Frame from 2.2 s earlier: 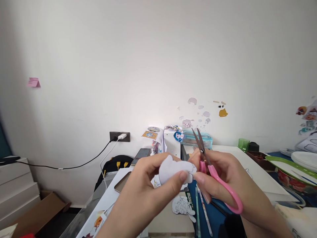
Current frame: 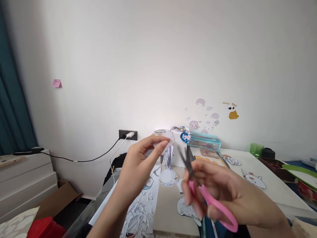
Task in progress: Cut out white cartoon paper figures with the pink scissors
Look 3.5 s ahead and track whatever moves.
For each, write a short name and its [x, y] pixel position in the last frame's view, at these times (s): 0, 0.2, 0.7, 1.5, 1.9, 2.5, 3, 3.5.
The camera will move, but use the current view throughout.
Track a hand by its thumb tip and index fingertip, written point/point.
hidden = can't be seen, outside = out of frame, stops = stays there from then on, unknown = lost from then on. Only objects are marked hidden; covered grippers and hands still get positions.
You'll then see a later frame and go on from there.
pink-handled scissors: [199, 186] [207, 170] [210, 187] [211, 190] [212, 189] [207, 186] [204, 189] [199, 193]
white cartoon paper figure: [165, 139] [165, 147] [164, 157] [168, 159] [177, 167] [177, 174] [175, 174] [171, 175]
left hand: [167, 143]/[172, 143] [172, 150]/[173, 150] [174, 155]/[176, 152] [177, 160]/[180, 146] [187, 165]/[176, 137] [185, 163]/[185, 172] [184, 163]/[180, 181] [180, 167]/[177, 185]
right hand: [206, 212]/[185, 183] [200, 194]/[198, 179] [207, 210]/[200, 208] [207, 210]/[198, 208] [208, 212]/[197, 208] [203, 207]/[192, 202] [199, 227]/[182, 204] [188, 223]/[188, 203]

